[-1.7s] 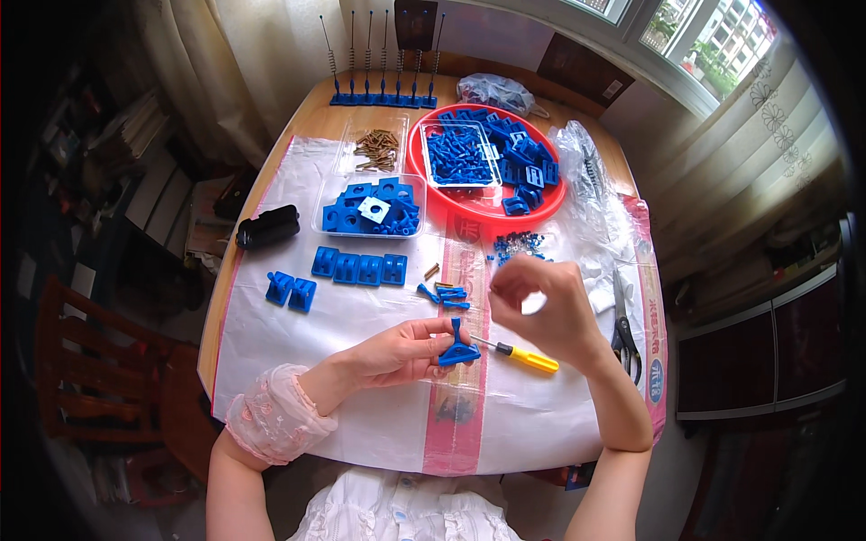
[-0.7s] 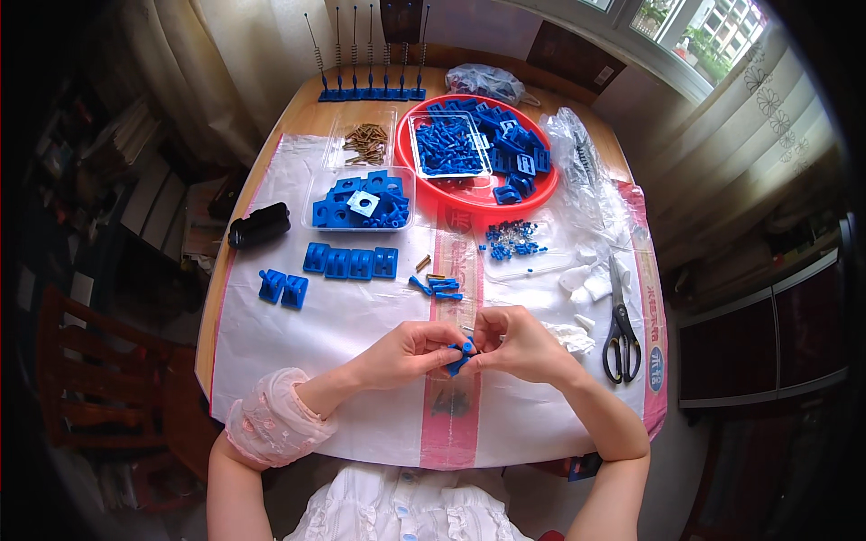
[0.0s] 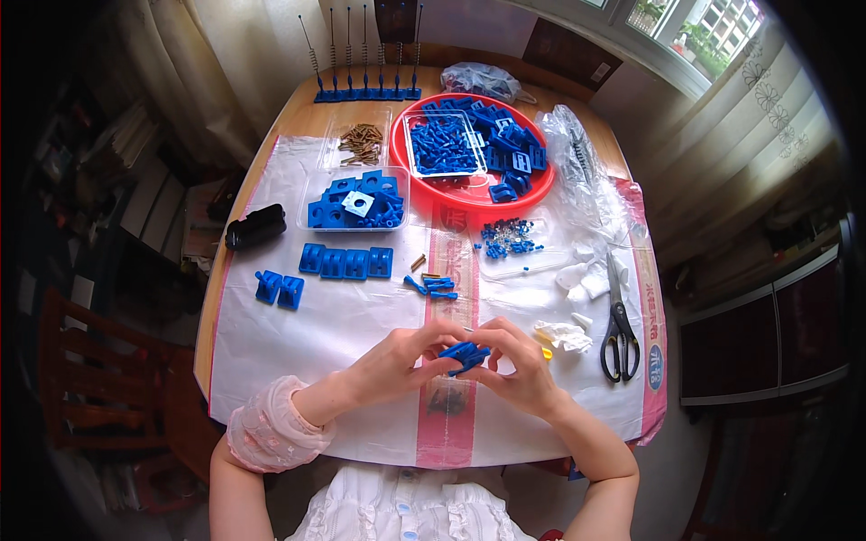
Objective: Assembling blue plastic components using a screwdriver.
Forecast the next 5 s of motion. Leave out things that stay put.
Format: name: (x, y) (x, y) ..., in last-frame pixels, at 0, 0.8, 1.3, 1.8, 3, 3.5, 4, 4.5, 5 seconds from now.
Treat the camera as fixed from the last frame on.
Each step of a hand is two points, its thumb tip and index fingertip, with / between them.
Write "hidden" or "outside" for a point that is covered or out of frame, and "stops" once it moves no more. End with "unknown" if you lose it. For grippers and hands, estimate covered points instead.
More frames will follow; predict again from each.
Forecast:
left hand: (455, 366)/(463, 338) (463, 263)/(464, 257) (486, 225)/(485, 226) (489, 228)/(492, 226) (497, 238)/(493, 232) (503, 243)/(496, 234) (451, 349)/(455, 344) (450, 353)/(459, 347) (454, 365)/(464, 347)
right hand: (464, 372)/(464, 341) (466, 384)/(474, 358) stops

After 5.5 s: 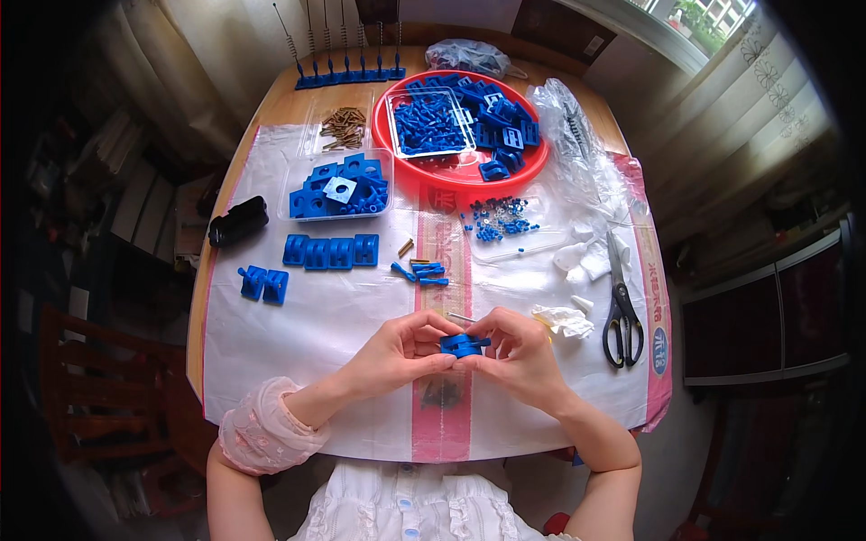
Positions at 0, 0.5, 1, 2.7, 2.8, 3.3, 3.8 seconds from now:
blue plastic base with pivoting stem: (461, 346) (460, 337) (415, 272) (410, 274) (414, 276) (404, 271) (400, 268)
yellow-handled screwdriver: (503, 327) (503, 327) (496, 330) (466, 326) (470, 328) (464, 324) (461, 316)
left hand: (452, 362)/(461, 335) (447, 342)/(456, 323) (401, 283)/(403, 265) (409, 293)/(402, 269) (411, 296)/(406, 273) (403, 288)/(396, 266) (401, 287)/(394, 266)
right hand: (460, 364)/(472, 336) (463, 355)/(473, 325) (511, 343)/(521, 334) (484, 342)/(489, 324) (483, 339)/(488, 321) (474, 346)/(486, 325) (480, 340)/(484, 307)

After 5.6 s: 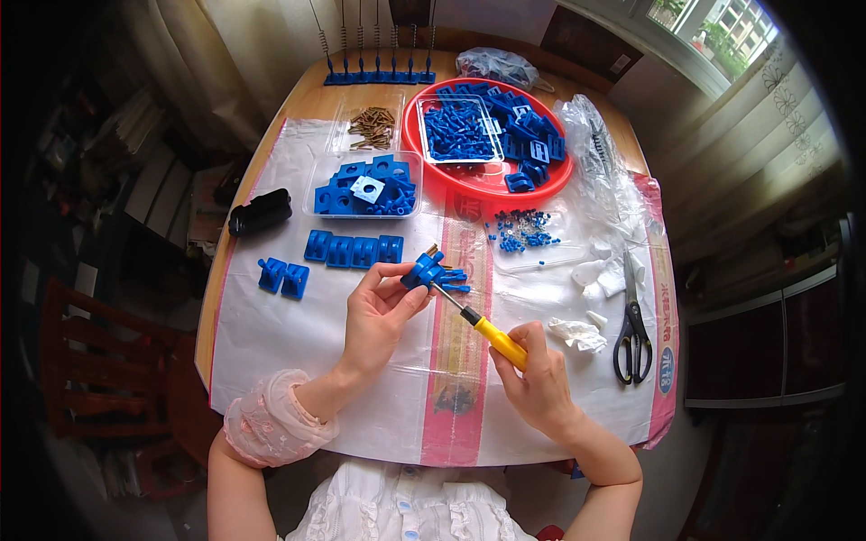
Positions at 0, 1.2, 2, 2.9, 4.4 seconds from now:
yellow-handled screwdriver: (482, 325) (479, 323) (480, 322) (478, 317) (469, 311)
right hand: (492, 351)/(511, 338) (504, 341)/(506, 324) (503, 341)/(504, 331) (499, 342)/(504, 322) (503, 340)/(507, 316)

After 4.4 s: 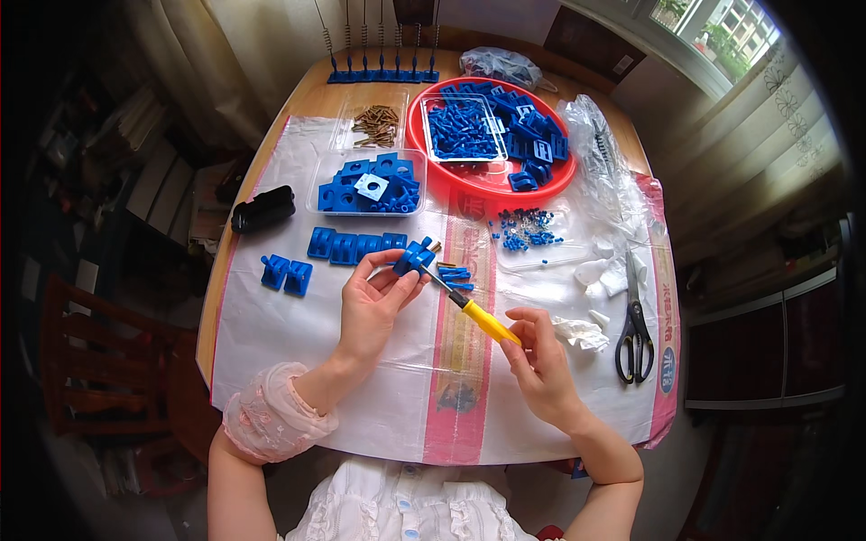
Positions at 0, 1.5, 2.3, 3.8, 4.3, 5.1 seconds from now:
right hand: (506, 339)/(510, 315) (502, 344)/(504, 333) (503, 337)/(484, 339) (493, 352)/(507, 339) (498, 345)/(488, 336) (500, 348)/(506, 351)

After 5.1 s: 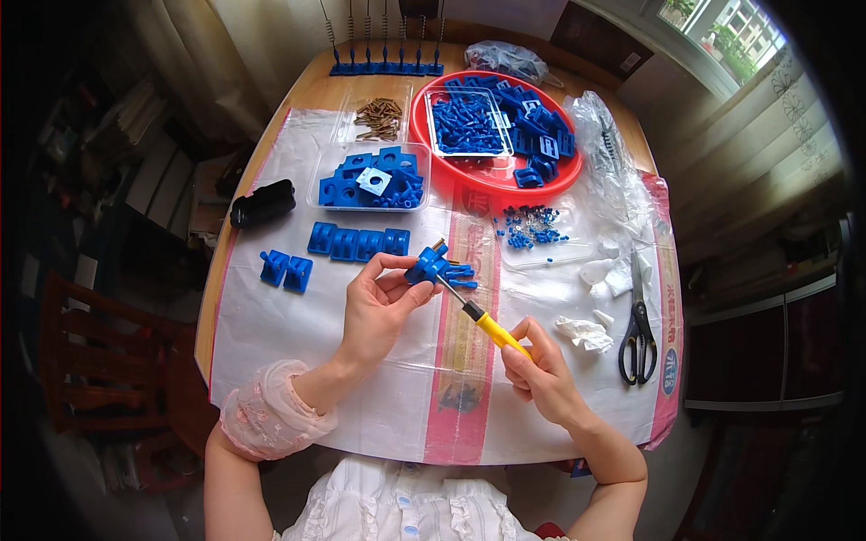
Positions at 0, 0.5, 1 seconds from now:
yellow-handled screwdriver: (486, 322) (476, 336) (479, 336)
right hand: (504, 348)/(510, 351) (491, 361)/(487, 371) (496, 356)/(494, 371)

